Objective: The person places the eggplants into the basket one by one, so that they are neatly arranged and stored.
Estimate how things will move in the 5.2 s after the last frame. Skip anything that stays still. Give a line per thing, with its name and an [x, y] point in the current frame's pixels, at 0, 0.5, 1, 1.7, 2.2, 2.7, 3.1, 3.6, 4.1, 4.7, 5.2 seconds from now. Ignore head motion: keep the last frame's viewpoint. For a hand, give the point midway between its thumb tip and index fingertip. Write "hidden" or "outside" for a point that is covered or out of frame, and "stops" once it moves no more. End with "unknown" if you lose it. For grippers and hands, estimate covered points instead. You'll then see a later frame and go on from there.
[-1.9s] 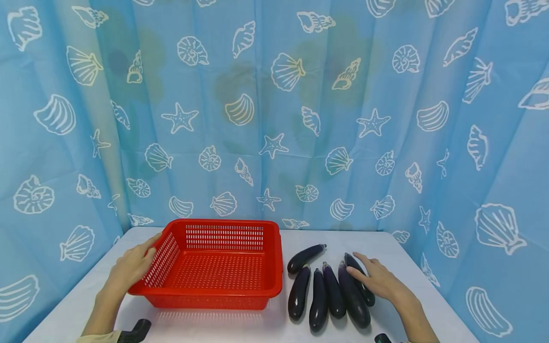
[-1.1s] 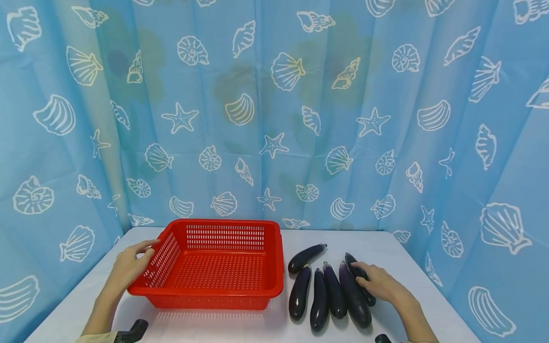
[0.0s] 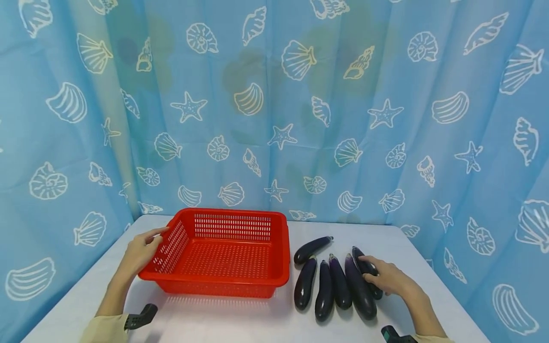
dark purple eggplant: [367, 272] [367, 272] [368, 271] [370, 268] [370, 266] [369, 262] [365, 261] [359, 257] [348, 254] [333, 251] [326, 249]
right hand: [362, 263] [363, 263] [363, 262] [366, 259] [365, 257] [365, 252] [361, 251] [354, 250] [344, 247] [329, 243] [323, 242]

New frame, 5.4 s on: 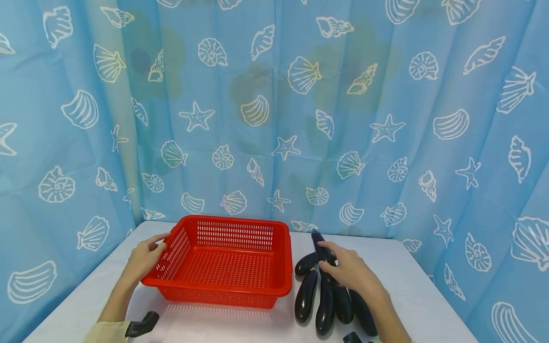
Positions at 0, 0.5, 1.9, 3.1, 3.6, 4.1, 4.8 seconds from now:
dark purple eggplant: [324, 257] [313, 254] [286, 252] [264, 261] [258, 264] [251, 269] [245, 271]
right hand: [322, 251] [311, 248] [283, 244] [262, 254] [257, 259] [250, 262] [247, 266]

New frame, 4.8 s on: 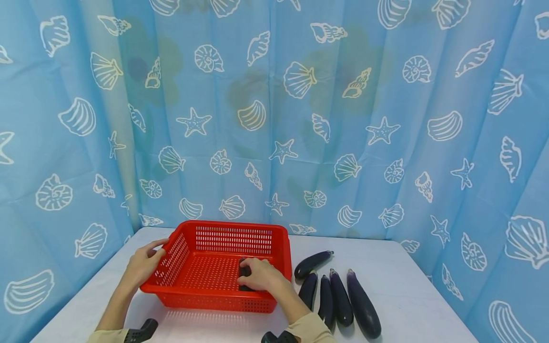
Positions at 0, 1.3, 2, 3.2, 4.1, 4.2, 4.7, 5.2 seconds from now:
dark purple eggplant: [244, 275] [233, 273] stops
right hand: [246, 270] [247, 277] [246, 276] [248, 265] [266, 253] [269, 251] [278, 250] [285, 251]

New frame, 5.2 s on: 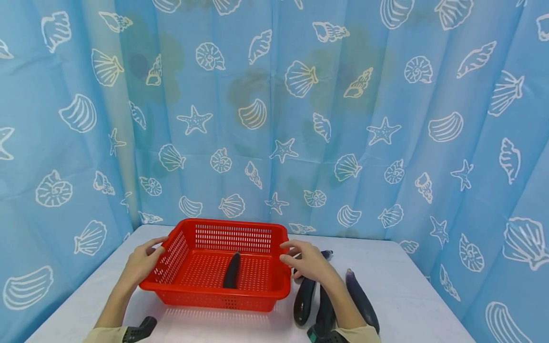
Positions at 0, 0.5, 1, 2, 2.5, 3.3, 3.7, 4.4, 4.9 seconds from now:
dark purple eggplant: [323, 255] [323, 255] [323, 255] [306, 262] [305, 259] [307, 255] [305, 253] [302, 251] [300, 244]
right hand: [284, 250] [296, 255] [305, 254] [311, 253] [308, 253] [303, 252] [302, 252] [303, 249] [303, 244]

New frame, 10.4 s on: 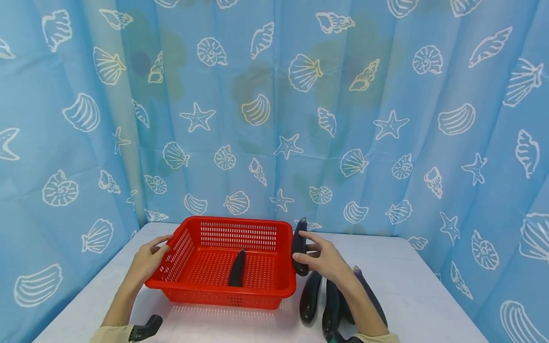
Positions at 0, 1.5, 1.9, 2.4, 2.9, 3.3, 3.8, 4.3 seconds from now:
dark purple eggplant: [299, 248] [275, 251] [271, 252] [262, 256] [257, 258] [253, 261] [250, 266] [249, 271]
right hand: [300, 240] [274, 244] [272, 247] [263, 251] [257, 253] [253, 256] [249, 261] [249, 267]

